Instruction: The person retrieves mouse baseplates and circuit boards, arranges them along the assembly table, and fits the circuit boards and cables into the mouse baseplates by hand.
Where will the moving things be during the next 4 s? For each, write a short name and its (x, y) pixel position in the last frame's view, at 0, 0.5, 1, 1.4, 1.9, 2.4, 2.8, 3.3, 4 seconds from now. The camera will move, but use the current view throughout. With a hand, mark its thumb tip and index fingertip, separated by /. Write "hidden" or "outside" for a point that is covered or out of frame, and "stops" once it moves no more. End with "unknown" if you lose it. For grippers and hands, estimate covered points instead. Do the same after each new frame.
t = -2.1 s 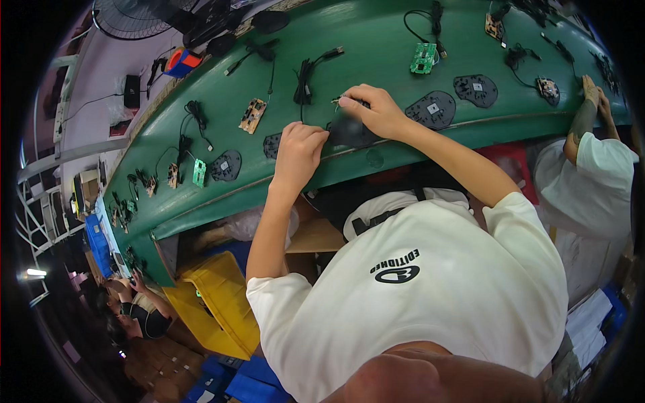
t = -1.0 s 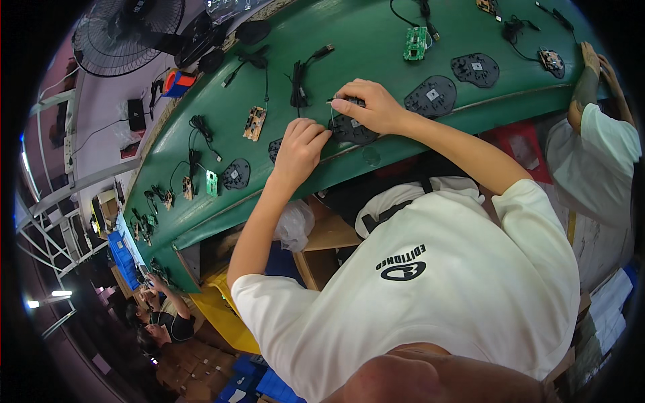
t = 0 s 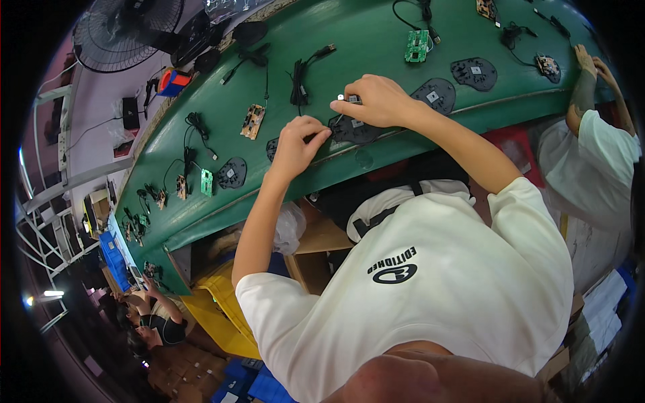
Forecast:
tan circuit board with cable: (351, 100) (339, 98) (334, 93) (317, 95) (321, 90) (325, 88) (329, 89) (348, 100) (330, 91)
left hand: (326, 134)/(323, 130) (329, 133)/(327, 128) (329, 133)/(332, 123) (325, 132)/(334, 122) (328, 132)/(334, 112) (332, 133)/(337, 120) (331, 133)/(336, 124) (331, 133)/(337, 124) (329, 133)/(338, 116)
right hand: (335, 105)/(353, 102) (325, 103)/(349, 101) (320, 97)/(343, 99) (305, 99)/(328, 103) (308, 92)/(326, 92) (312, 89)/(329, 90) (315, 90)/(330, 90) (337, 101)/(349, 97) (325, 91)/(335, 91)

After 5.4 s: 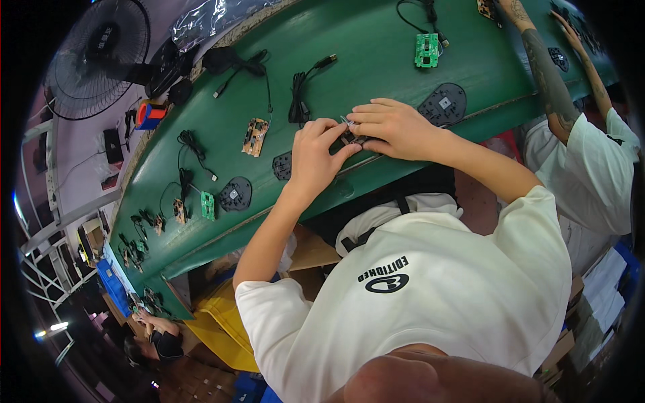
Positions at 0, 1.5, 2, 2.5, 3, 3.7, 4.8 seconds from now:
left hand: (356, 150)/(346, 124) (350, 148)/(346, 127) (349, 147)/(345, 128) (349, 150)/(346, 131) (349, 149)/(339, 125) (354, 149)/(345, 128) (329, 157)/(317, 133)
right hand: (369, 145)/(355, 130) (372, 127)/(370, 120) (375, 127)/(371, 118) (367, 140)/(369, 122) (366, 137)/(371, 122) (383, 137)/(372, 119) (388, 130)/(374, 111)

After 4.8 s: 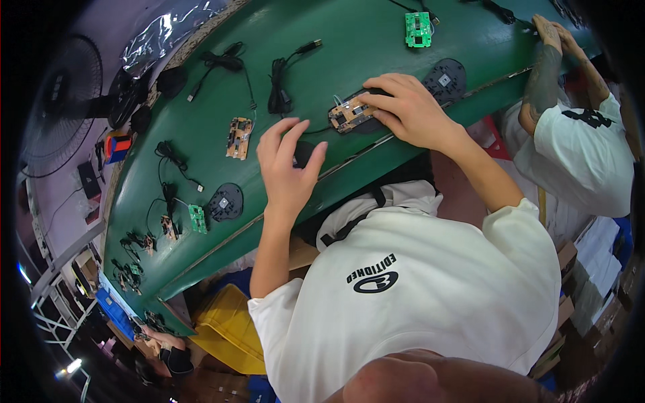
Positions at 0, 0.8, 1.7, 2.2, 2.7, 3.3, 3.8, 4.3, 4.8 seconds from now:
black mouse baseplate: (361, 118) (347, 129) stops
tan circuit board with cable: (351, 113) (335, 127) stops
green and tan circuit board with cable: (198, 219) (198, 219) (185, 225) (185, 228) (154, 202) stops
black mouse baseplate: (171, 81) (171, 81) (171, 81) (173, 71) (168, 190) (206, 230) (205, 235) (203, 236) (201, 239)
left hand: (322, 149)/(307, 126) (258, 211)/(244, 209) (201, 225)/(191, 226) (208, 217)/(187, 217) (166, 189)/(151, 189) (211, 233)/(196, 229) (207, 239)/(200, 232) (206, 240)/(198, 234) (213, 226)/(187, 231)
right hand: (381, 114)/(365, 96) (340, 136)/(326, 119) (267, 178)/(244, 165) (170, 89)/(166, 67) (178, 196)/(157, 187) (162, 104)/(157, 87) outside outside (199, 231)/(197, 226)

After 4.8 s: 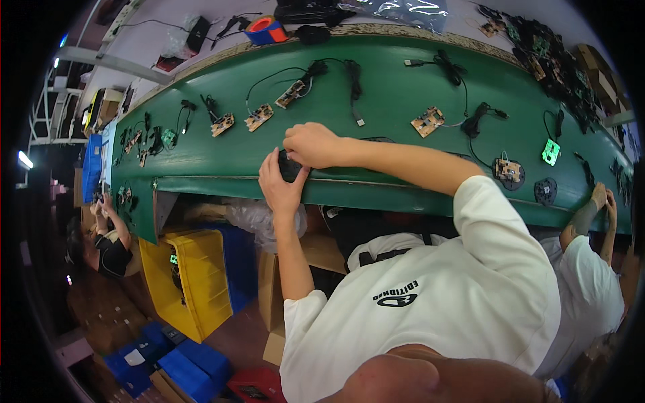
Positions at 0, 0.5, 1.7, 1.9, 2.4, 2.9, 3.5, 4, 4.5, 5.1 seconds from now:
black mouse baseplate: (311, 34) (311, 34) (303, 45) (282, 50) (239, 175) (238, 159) (243, 157) (246, 151) (246, 154) (246, 160)
left hand: (307, 165)/(276, 148) (306, 167)/(283, 148) (304, 40)/(285, 36) (277, 42)/(269, 45) (227, 168)/(218, 173) (232, 156)/(218, 159) (235, 151)/(223, 154) (263, 152)/(240, 144) (263, 154)/(239, 144) (268, 153)/(243, 140)
right hand: (293, 157)/(294, 151) (305, 158)/(308, 152) (487, 151)/(489, 151) (459, 66)/(460, 65) (436, 35)/(438, 33) (454, 42)/(455, 41) (462, 46)/(472, 47) (481, 53)/(478, 47) (257, 148)/(253, 145) (257, 148)/(252, 144)

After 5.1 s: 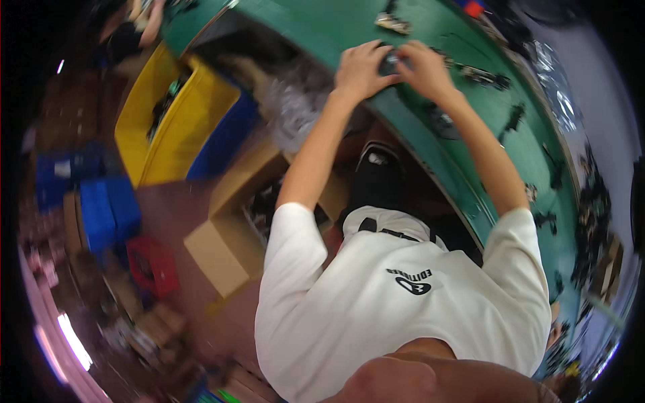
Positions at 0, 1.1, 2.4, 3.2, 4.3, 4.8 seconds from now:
black mouse baseplate: (389, 63) hidden hidden hidden (433, 100) (433, 100)
stack of black mouse baseplates: hidden (289, 206) (310, 216) (308, 206) (304, 56) (347, 16)
left hand: (400, 78)/(390, 46) (306, 208)/(293, 216) (341, 209)/(335, 203) (316, 216)/(307, 202) (284, 56)/(267, 42) (329, 4)/outside
right hand: (401, 66)/(399, 58) (377, 116)/(373, 101) (382, 140)/(384, 126) (388, 135)/(385, 121) (414, 254)/(421, 241) (488, 246)/(497, 238)

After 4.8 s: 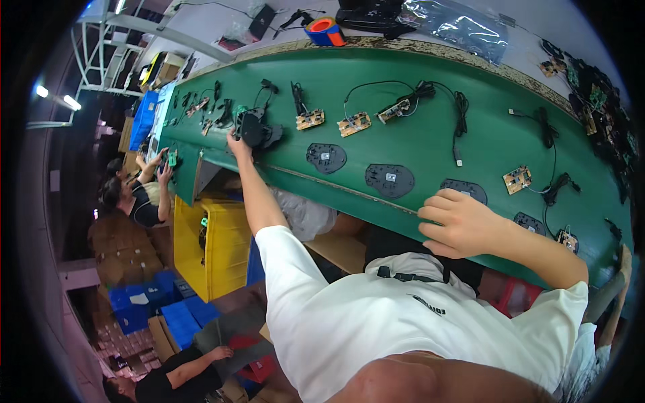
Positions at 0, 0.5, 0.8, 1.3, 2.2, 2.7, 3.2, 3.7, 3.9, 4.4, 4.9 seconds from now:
black mouse baseplate: (465, 191) (465, 191) (465, 191) (465, 191) (469, 202) (470, 206) (534, 230) (551, 230) (562, 235) hidden hidden
black mouse baseplate: (389, 179) (389, 179) (389, 179) (389, 179) (389, 179) (389, 179) (436, 191) (492, 209) stops
black mouse baseplate: (326, 157) (326, 157) (326, 157) (326, 157) (326, 157) (326, 157) (326, 157) (326, 157) (326, 157) (367, 166) (415, 181)
black mouse baseplate: hidden (258, 118) (250, 120) (292, 157) (283, 150) (290, 147) stops
left hand: (249, 124)/(237, 121) (250, 126)/(243, 129) (250, 124)/(247, 129) (297, 153)/(291, 147) (294, 146)/(282, 136) (370, 180)/(356, 143) (432, 202)/(445, 177) (480, 227)/(492, 195) (398, 181)/(386, 155) (391, 193)/(380, 167) (428, 218)/(424, 187)
right hand: (431, 244)/(434, 232) (422, 268)/(423, 255) (402, 284)/(403, 273) (404, 288)/(406, 278) (473, 205)/(480, 194) (465, 218)/(472, 187) (528, 241)/(541, 213) (524, 226)/(537, 199) (523, 172)/(527, 145) (495, 61)/(496, 58) (490, 49)/(492, 48)

